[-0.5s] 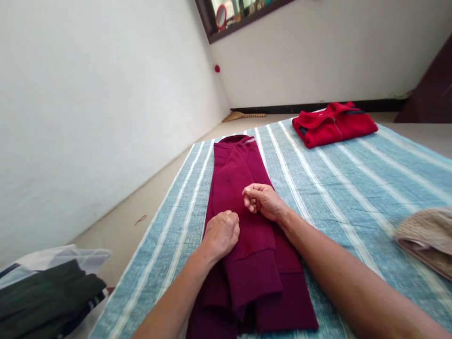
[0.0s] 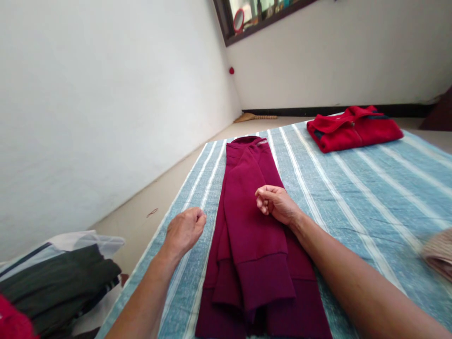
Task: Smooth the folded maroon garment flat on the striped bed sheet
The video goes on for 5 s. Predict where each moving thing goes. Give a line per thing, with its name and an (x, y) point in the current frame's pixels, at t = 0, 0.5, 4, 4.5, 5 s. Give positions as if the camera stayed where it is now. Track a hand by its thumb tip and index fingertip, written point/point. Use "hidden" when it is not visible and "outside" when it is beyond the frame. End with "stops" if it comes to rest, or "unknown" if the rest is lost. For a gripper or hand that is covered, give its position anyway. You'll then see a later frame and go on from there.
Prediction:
left hand: (204, 214)/(204, 223) (238, 230)/(241, 225) (130, 310)/(134, 311) (140, 315)/(147, 305) outside
right hand: (258, 191)/(258, 196) (259, 192)/(260, 196) (260, 199)/(263, 201) stops

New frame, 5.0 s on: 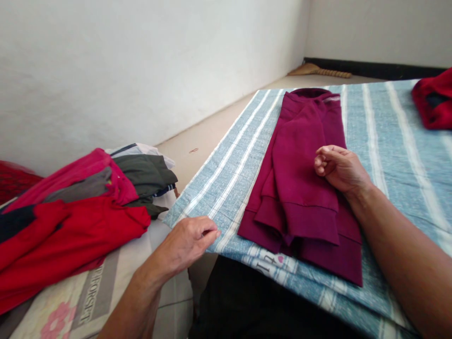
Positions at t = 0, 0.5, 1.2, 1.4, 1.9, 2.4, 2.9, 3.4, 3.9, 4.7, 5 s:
left hand: (219, 236)/(213, 248) (215, 283)/(217, 288) (217, 274)/(217, 276) (216, 273)/(219, 275) unknown

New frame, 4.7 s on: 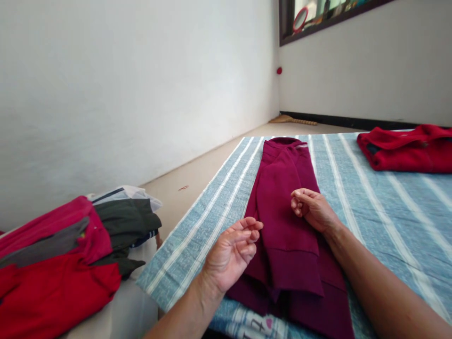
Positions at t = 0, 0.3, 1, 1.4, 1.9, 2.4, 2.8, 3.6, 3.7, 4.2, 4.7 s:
left hand: (253, 235)/(254, 221) (256, 246)/(257, 219) (257, 258)/(259, 230) (259, 259)/(260, 235) (271, 260)/(271, 236) (285, 269)/(289, 249) (307, 335)/(335, 297) outside/(321, 294) outside/(321, 294) (302, 312)/(311, 276) (264, 270)/(262, 237)

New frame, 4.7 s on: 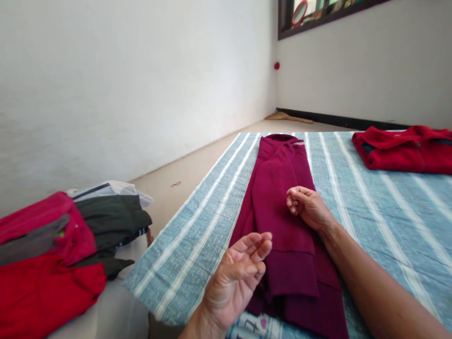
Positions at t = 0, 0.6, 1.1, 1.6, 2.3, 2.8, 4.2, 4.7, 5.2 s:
left hand: (259, 272)/(257, 237) (249, 291)/(252, 255) (258, 241)/(259, 229) (293, 227)/(307, 213) (286, 236)/(301, 217) (295, 237)/(299, 223) (293, 235)/(297, 220) (292, 234)/(296, 219) (290, 230)/(293, 210)
right hand: (291, 191)/(289, 195) (290, 192)/(289, 195) (288, 192)/(287, 196) (287, 191)/(285, 195) (272, 203)/(269, 207) (272, 203)/(270, 206) (276, 200)/(271, 199) (277, 197)/(271, 199) (281, 190)/(276, 194)

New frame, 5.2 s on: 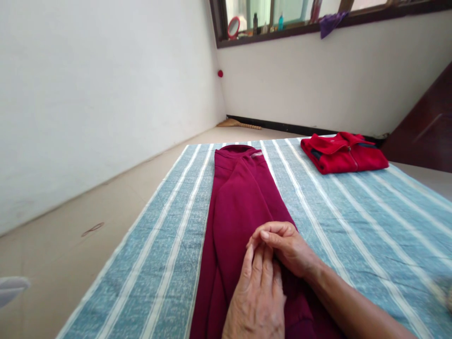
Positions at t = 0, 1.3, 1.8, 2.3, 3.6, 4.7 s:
right hand: (260, 236)/(254, 243) (254, 244)/(239, 222) (255, 244)/(239, 223) (268, 223)/(260, 217) (263, 231)/(252, 230) (265, 231)/(255, 230)

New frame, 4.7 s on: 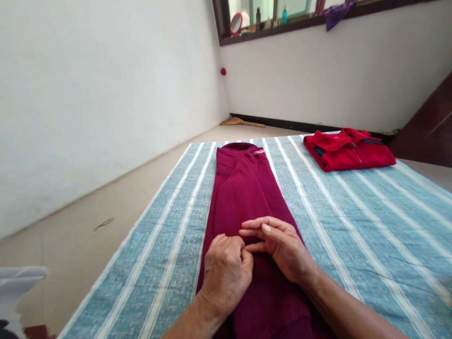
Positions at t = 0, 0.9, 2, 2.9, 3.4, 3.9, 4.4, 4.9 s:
left hand: (237, 247)/(243, 257) (236, 246)/(241, 255) (236, 245)/(240, 254) (192, 254)/(197, 258) (187, 263)/(193, 262) (183, 257)/(184, 250) (113, 245)/(116, 251) (136, 241)/(135, 243)
right hand: (262, 227)/(253, 226) (263, 227)/(252, 227) (263, 231)/(252, 229) (264, 235)/(255, 235) (262, 240)/(254, 238) (262, 241)/(254, 239) stops

